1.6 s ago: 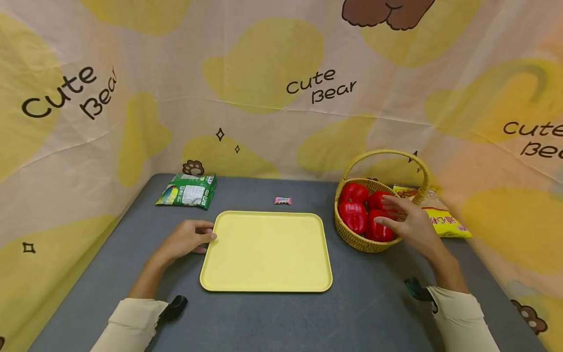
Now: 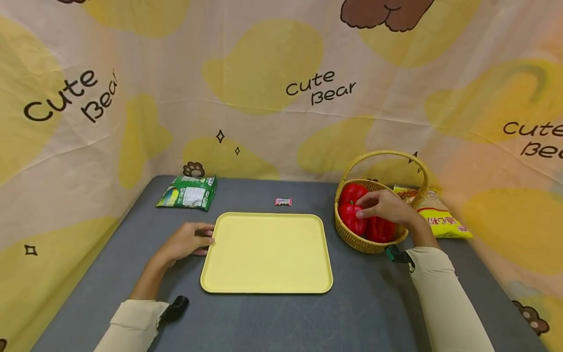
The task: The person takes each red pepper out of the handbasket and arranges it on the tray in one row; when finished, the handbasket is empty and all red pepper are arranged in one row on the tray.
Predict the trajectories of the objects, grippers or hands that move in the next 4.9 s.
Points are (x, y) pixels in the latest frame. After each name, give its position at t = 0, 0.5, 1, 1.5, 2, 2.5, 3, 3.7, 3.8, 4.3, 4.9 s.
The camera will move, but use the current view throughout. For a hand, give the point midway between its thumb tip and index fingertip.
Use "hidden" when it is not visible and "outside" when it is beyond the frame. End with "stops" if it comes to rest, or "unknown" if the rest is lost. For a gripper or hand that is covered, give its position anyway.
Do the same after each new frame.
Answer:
red bell pepper: (354, 219) (355, 219) (356, 216) (357, 210) (330, 214) (295, 216) (266, 216) (237, 219) (235, 220) (230, 220) (229, 219)
right hand: (353, 210) (353, 213) (355, 207) (357, 203) (329, 208) (291, 216) (262, 216) (233, 218) (231, 219) (225, 219) (229, 215)

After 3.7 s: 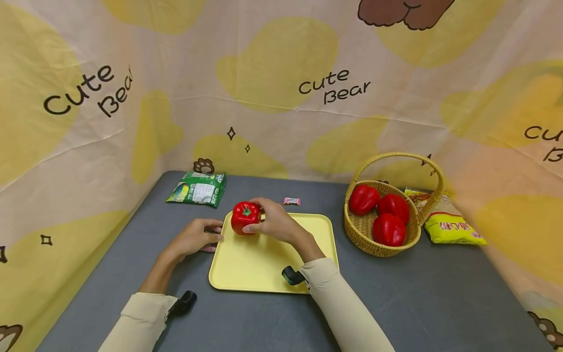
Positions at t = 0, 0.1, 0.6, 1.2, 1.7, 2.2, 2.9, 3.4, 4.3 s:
right hand: (242, 216) (240, 216) (235, 216) (238, 213) (255, 206) (278, 206) (327, 199) (366, 198) (378, 208)

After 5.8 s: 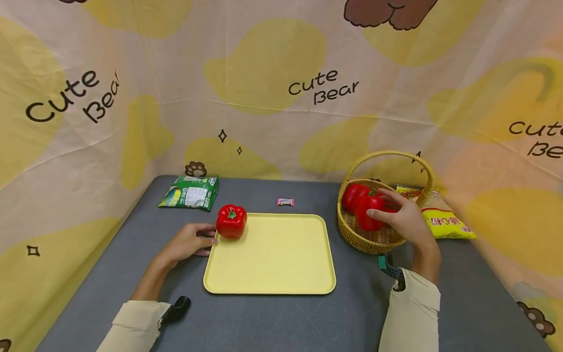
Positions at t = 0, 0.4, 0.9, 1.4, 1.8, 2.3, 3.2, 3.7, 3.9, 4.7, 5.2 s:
red bell pepper: (370, 212) (352, 208) (325, 207) (297, 210) (282, 210) (267, 213) (261, 221) stops
right hand: (371, 199) (355, 199) (329, 202) (299, 207) (285, 208) (270, 212) (262, 220) (260, 221) (259, 221) (263, 216) (281, 207)

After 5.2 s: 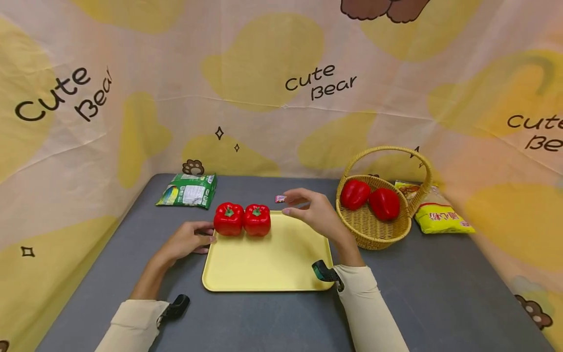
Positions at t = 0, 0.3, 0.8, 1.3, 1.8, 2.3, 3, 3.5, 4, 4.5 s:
right hand: (279, 205) (299, 198) (344, 189) (362, 171) (359, 171) (357, 179) (358, 189) (355, 188) (358, 180) (359, 183)

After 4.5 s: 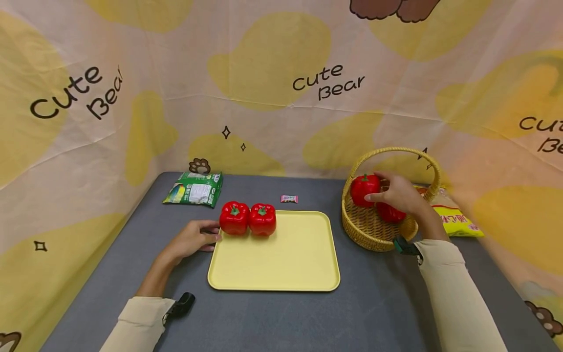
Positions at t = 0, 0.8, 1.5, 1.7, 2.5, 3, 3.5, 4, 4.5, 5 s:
red bell pepper: (365, 191) (363, 199) (316, 206) (307, 208) (294, 217) (292, 220) stops
right hand: (366, 183) (364, 196) (317, 205) (308, 206) (294, 214) (292, 216) stops

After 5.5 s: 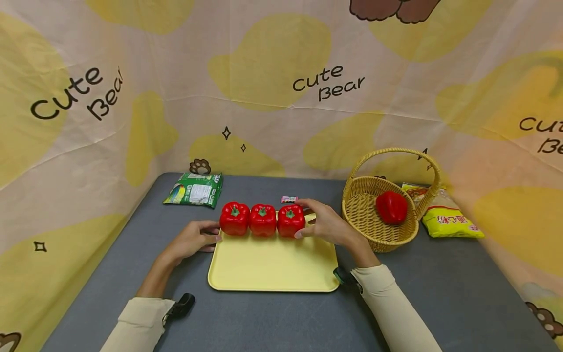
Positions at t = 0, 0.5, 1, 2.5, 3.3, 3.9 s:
right hand: (291, 219) (293, 218) (318, 210) (373, 184) (372, 189) (374, 196)

